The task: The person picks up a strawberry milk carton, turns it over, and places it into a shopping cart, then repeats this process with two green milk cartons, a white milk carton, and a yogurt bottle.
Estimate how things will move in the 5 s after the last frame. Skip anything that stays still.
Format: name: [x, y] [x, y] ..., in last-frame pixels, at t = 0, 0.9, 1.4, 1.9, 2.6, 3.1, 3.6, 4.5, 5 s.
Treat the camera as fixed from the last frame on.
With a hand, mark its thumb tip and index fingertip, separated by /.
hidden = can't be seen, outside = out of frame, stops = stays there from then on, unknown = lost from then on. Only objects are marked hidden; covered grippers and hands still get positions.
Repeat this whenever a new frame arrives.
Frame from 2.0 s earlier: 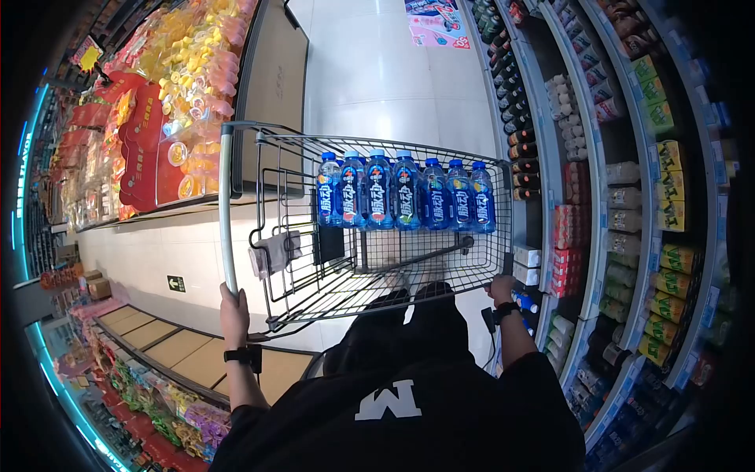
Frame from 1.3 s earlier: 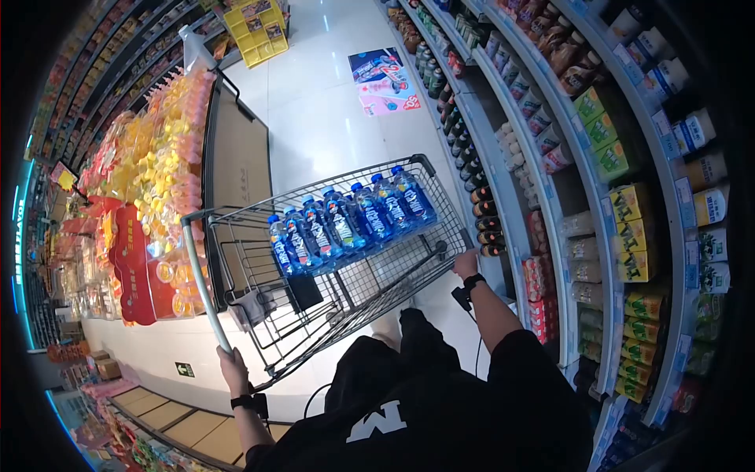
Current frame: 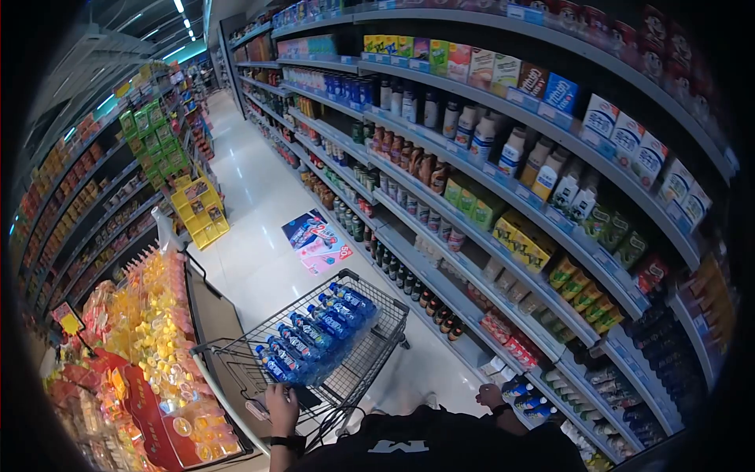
wire shopping cart: [309, 352] [391, 361] [420, 325] stops
red strawberry milk carton: [650, 275] [650, 275] [650, 275] [654, 266] [663, 267] [640, 302] [619, 310] [625, 309] [625, 307]
left hand: [290, 391]/[285, 387] [428, 359]/[426, 359] [583, 282]/[583, 273] [642, 266]/[646, 251] [655, 269]/[659, 256] [633, 305]/[638, 283] [616, 307]/[616, 289] [619, 299]/[620, 285] [620, 309]/[619, 287]
right hand: [481, 390]/[480, 391] [555, 434]/[556, 431] [636, 368]/[640, 359] [653, 285]/[662, 277] [664, 287]/[674, 272] [648, 313]/[657, 303] [629, 318]/[634, 308] [626, 313]/[629, 303] [629, 318]/[635, 305]

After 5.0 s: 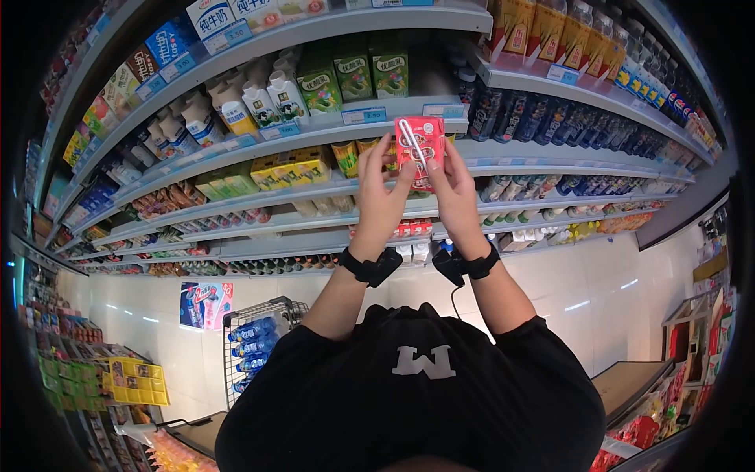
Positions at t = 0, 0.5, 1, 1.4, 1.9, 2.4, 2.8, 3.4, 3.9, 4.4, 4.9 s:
red strawberry milk carton: [420, 153] [412, 167] [367, 207] [252, 338] [282, 408] [309, 401] [318, 396] [313, 400] hidden hidden hidden
left hand: [412, 162]/[395, 138] [394, 158]/[409, 157] [348, 206]/[345, 193] [246, 346]/[240, 336] [282, 409]/[281, 408] [308, 401]/[309, 399] [320, 393]/[318, 395] [323, 398]/[325, 398] [278, 401]/[279, 397] [299, 272]/[304, 271] [341, 126]/[341, 110]
right hand: [433, 162]/[435, 138] [427, 174]/[422, 155] [378, 208]/[379, 176] [252, 334]/[246, 321] [280, 408]/[278, 405] [313, 398]/[314, 397] [321, 393]/[321, 393] [315, 390]/[317, 387] [273, 349]/[266, 343] [371, 200]/[366, 193] [409, 122]/[404, 112]

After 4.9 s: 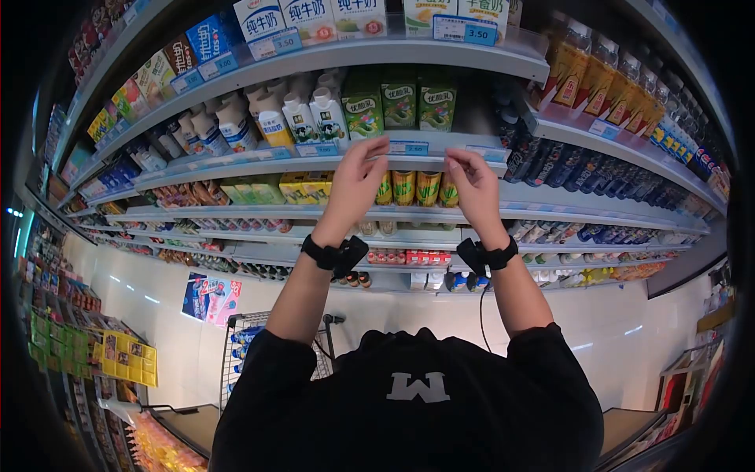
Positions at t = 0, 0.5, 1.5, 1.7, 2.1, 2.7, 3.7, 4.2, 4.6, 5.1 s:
green milk carton: [438, 107] [436, 103] [410, 200] [407, 202] [404, 204] [406, 199] [407, 199] [398, 213] [412, 216] [413, 213]
left hand: [385, 159]/[386, 142] [422, 110]/[412, 104] [397, 199]/[387, 169] [391, 200]/[385, 173] [393, 209]/[384, 178] [397, 209]/[392, 182] [403, 209]/[394, 183] [385, 202]/[401, 198] [401, 213]/[396, 183] [410, 218]/[396, 182]
right hand: [452, 164]/[448, 152] [453, 110]/[459, 106] [429, 192]/[432, 168] [425, 192]/[428, 172] [417, 197]/[407, 191] [420, 201]/[413, 190] [411, 207]/[419, 187] [410, 208]/[415, 189] [427, 201]/[409, 191] [427, 199]/[406, 192]

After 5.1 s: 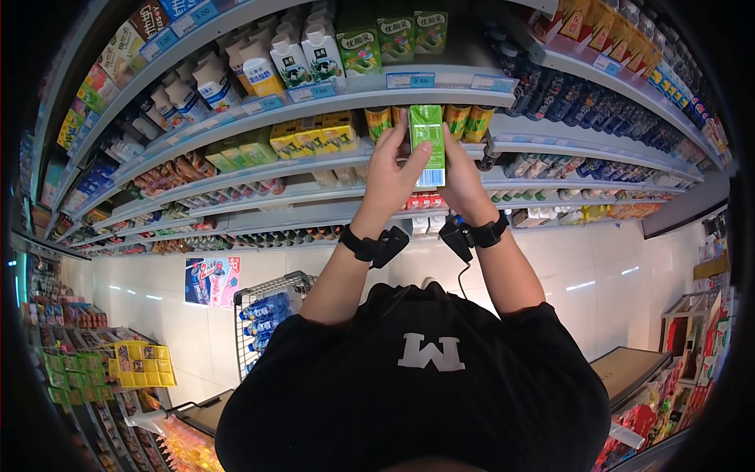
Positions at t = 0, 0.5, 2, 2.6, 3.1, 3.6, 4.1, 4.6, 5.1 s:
green milk carton: [427, 146] [416, 135] [266, 302] [272, 397] [323, 382] [333, 372] stops
left hand: [429, 149]/[407, 114] [405, 132]/[408, 120] [236, 310]/[253, 304] [269, 404]/[273, 397] [321, 384]/[323, 383] [336, 374]/[333, 377] stops
right hand: [444, 129]/[419, 123] [439, 124]/[429, 107] [251, 282]/[252, 292] [263, 396]/[262, 389] [321, 383]/[323, 382] [335, 370]/[335, 367] [330, 375]/[328, 370] [340, 370]/[343, 368] [336, 375]/[335, 369]

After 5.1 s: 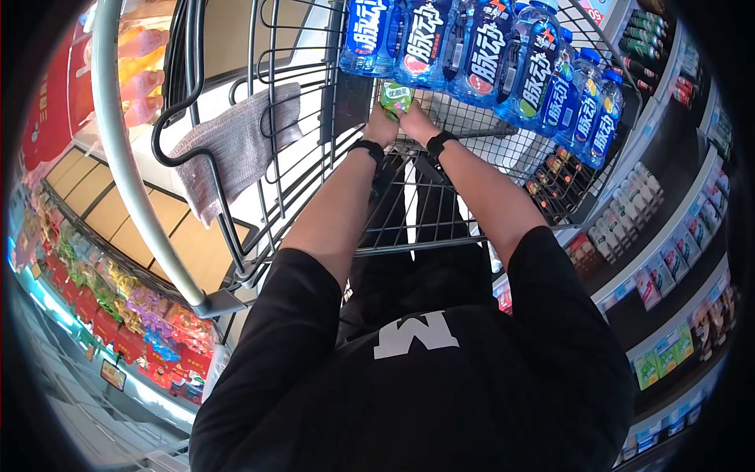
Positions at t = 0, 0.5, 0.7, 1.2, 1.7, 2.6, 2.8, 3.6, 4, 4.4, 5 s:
green milk carton: [395, 99] [400, 103] [419, 115] [430, 107] [422, 107] hidden hidden hidden hidden hidden hidden
left hand: [396, 116]/[383, 104] [392, 125]/[377, 96] [408, 136]/[402, 102] [417, 122]/[413, 102] [402, 124]/[402, 113] [571, 293]/[564, 276] [582, 348]/[581, 334] outside outside outside outside
right hand: [396, 108]/[405, 104] [399, 107]/[408, 102] [417, 115]/[423, 112] [431, 108]/[442, 105] [431, 108]/[438, 98] [559, 357]/[564, 340] [548, 395]/[556, 384] outside outside outside outside

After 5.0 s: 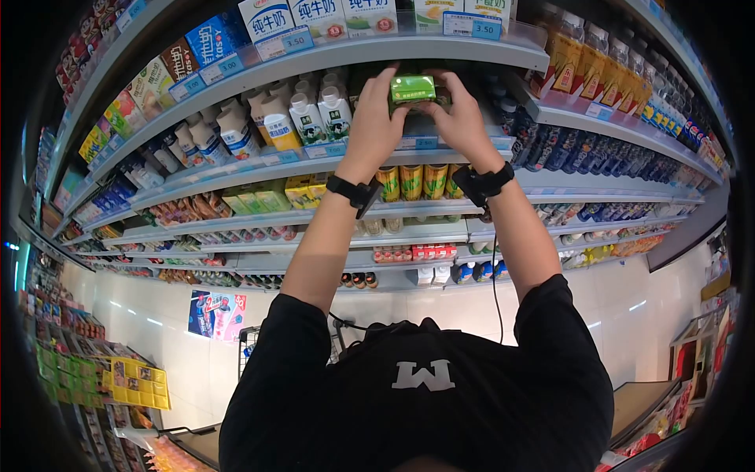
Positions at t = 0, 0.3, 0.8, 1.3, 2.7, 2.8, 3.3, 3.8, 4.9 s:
green milk carton: [413, 92] [417, 129] [396, 177] [398, 174] [399, 182] stops
left hand: [405, 105]/[393, 72] [411, 140]/[394, 114] [386, 170]/[387, 164] [387, 179]/[390, 168] [382, 183]/[388, 171] [387, 184]/[394, 173] [398, 183]/[382, 162] [390, 179]/[388, 159] [392, 196]/[381, 168]
right hand: [427, 103]/[430, 75] [429, 135]/[437, 105] [413, 179]/[417, 158] [420, 175]/[418, 161] [411, 186]/[409, 175] [415, 184]/[417, 169] [414, 184]/[423, 164] [412, 182]/[412, 162] [415, 200]/[422, 164]

